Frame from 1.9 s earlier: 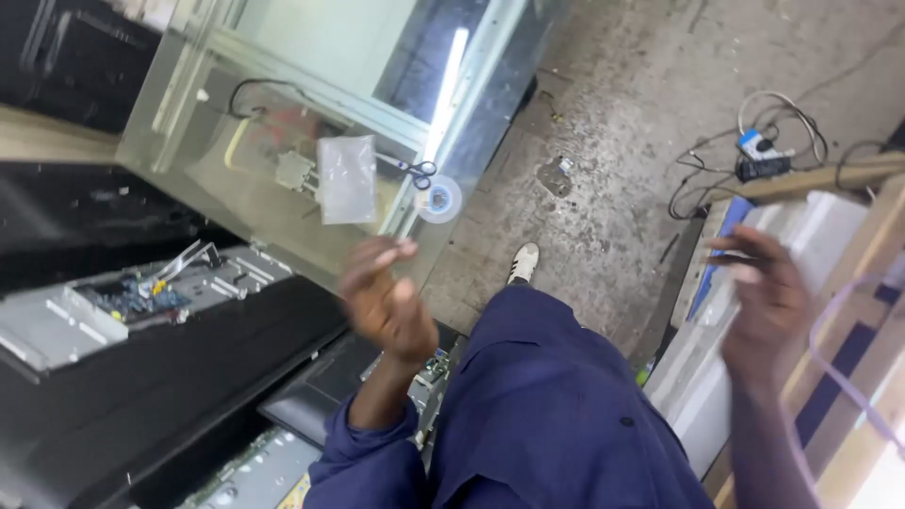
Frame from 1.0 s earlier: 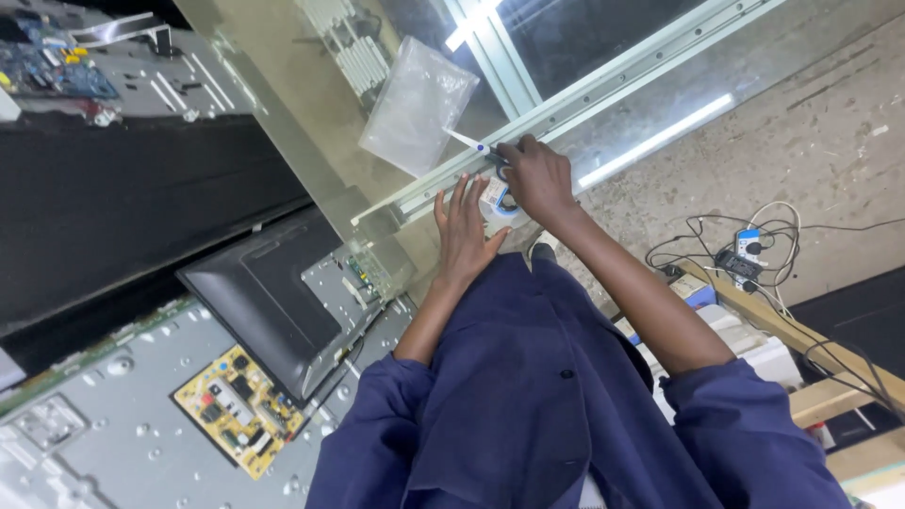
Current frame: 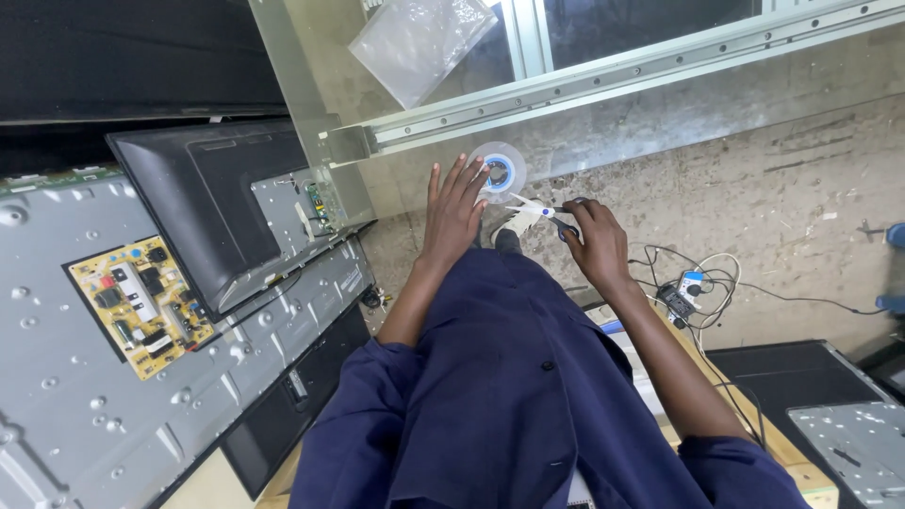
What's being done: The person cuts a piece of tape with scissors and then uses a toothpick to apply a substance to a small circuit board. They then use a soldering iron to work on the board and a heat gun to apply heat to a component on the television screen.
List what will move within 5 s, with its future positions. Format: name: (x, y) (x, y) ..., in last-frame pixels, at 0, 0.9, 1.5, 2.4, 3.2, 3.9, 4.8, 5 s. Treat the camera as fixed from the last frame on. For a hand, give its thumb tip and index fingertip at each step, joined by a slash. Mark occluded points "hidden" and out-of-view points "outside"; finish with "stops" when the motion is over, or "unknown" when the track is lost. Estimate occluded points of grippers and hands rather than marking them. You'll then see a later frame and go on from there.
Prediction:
blue-handled scissors: (552, 213) (551, 214) (549, 216) (529, 221) (519, 221) (519, 219) (513, 237) (493, 239)
left hand: (489, 199)/(490, 170) (487, 199)/(487, 170) (487, 198)/(487, 170) (488, 201)/(487, 171) (478, 211)/(480, 206) (487, 207)/(486, 205) (455, 216)/(456, 213) (445, 216)/(446, 217)
right hand: (566, 232)/(565, 205) (570, 233)/(568, 205) (570, 236)/(569, 207) (551, 237)/(550, 208) (544, 238)/(540, 208) (543, 239)/(538, 210) (531, 258)/(524, 228) (507, 260)/(502, 238)

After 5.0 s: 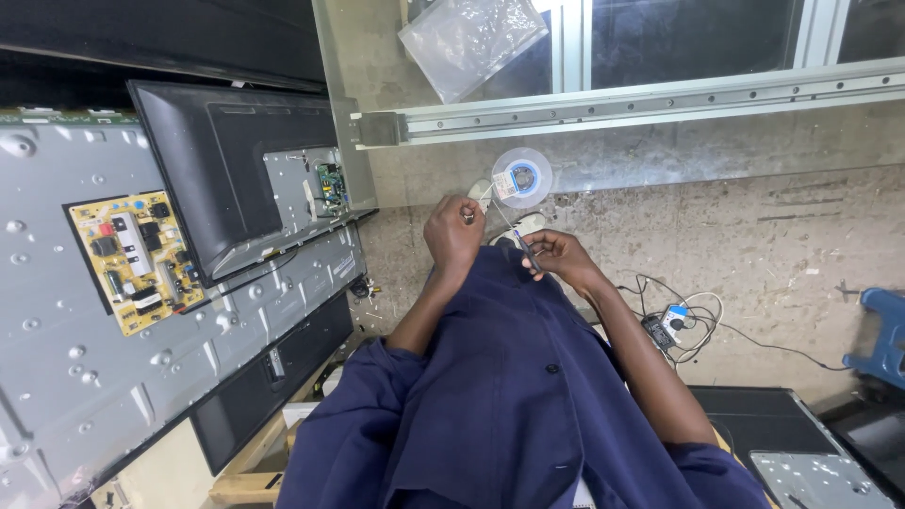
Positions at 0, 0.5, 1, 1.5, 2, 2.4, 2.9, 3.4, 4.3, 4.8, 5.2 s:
blue-handled scissors: (519, 239) (503, 222) (493, 205) (541, 157) (560, 122) (599, 113) (596, 125) (596, 125) (596, 125) hidden hidden
clear tape reel with blue hub: (522, 178) (522, 178) (522, 178) (560, 127) (574, 91) (576, 88) (576, 88) (576, 88) (576, 88) hidden hidden
thin strip of tape: (484, 194) (477, 187) (473, 200) (486, 204) (561, 220) (648, 234) (664, 422) outside outside outside outside
left hand: (471, 211)/(472, 212) (458, 208)/(459, 207) (452, 207)/(453, 206) (471, 209)/(469, 208) (540, 210)/(542, 210) (612, 212)/(616, 216) (665, 383)/(651, 392) outside outside outside outside
right hand: (525, 263)/(521, 241) (510, 239)/(500, 229) (499, 222)/(492, 217) (545, 188)/(550, 164) (562, 157)/(570, 132) (571, 143)/(578, 136) (639, 434)/(634, 420) outside outside outside outside

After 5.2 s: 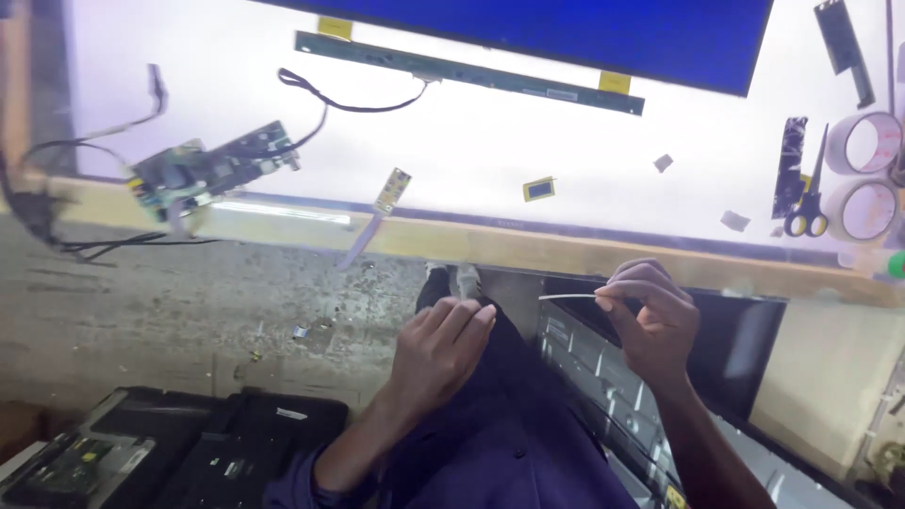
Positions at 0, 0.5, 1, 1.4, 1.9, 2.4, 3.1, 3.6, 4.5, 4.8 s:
thin strip of tape: (567, 297) (556, 194) (548, 197) (544, 197) (547, 192) stops
left hand: (493, 321)/(493, 310) (503, 184)/(511, 186) (497, 172)/(508, 171) (500, 178)/(510, 172) (499, 182)/(512, 172) (503, 182)/(515, 175) (507, 184)/(520, 176) stops
right hand: (593, 293)/(598, 291) (579, 183)/(585, 191) (569, 183)/(574, 189) stops

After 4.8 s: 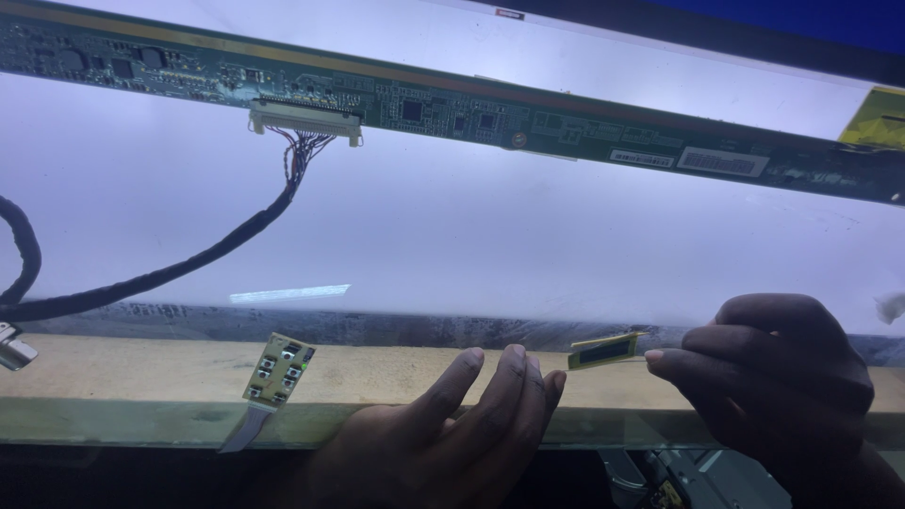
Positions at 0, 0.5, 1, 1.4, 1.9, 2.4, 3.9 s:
left hand: (522, 416)/(554, 369) (525, 419)/(558, 371) (526, 423)/(555, 370) (531, 422)/(559, 373) (533, 412)/(563, 371) (545, 411)/(560, 374) (536, 410)/(577, 379)

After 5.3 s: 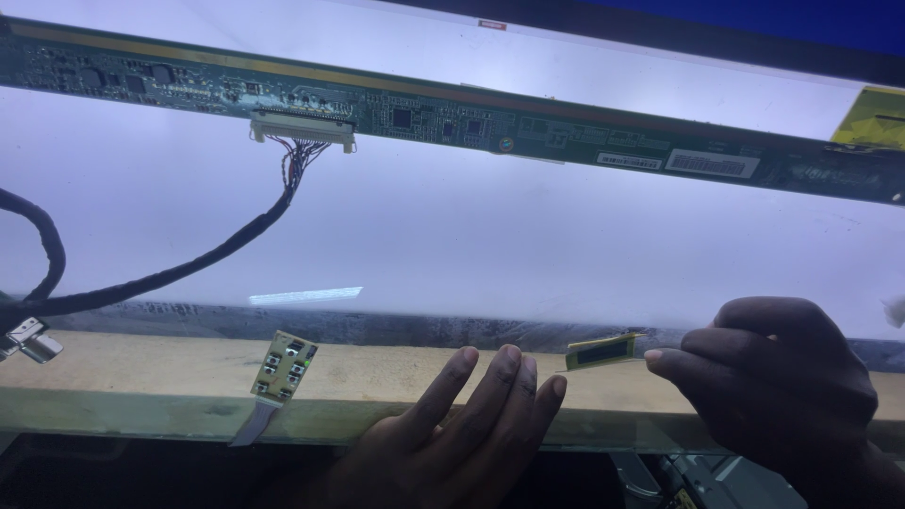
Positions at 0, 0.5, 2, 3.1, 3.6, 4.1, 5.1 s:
left hand: (528, 422)/(559, 378) (530, 418)/(558, 376) (528, 408)/(560, 375) (528, 398)/(558, 370) (532, 397)/(558, 370) (559, 388)/(559, 372) (553, 398)/(559, 377)

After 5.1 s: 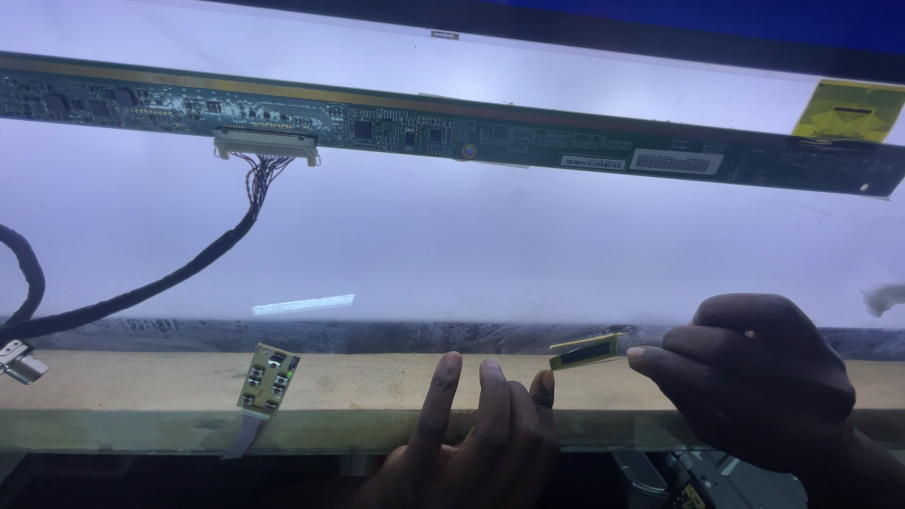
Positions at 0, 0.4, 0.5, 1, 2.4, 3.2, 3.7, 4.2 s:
left hand: (533, 399)/(538, 377) (534, 393)/(540, 376) (539, 391)/(539, 376) (513, 398)/(546, 375) (528, 400)/(566, 367) (526, 394)/(568, 365) (539, 398)/(571, 366) (531, 391)/(573, 368)
right hand: (641, 348)/(637, 363) (645, 353)/(635, 357) (643, 350)/(638, 358) (646, 356)/(638, 359) (648, 355)/(639, 353) (644, 352)/(645, 353) (638, 346)/(656, 363) (645, 342)/(658, 367)

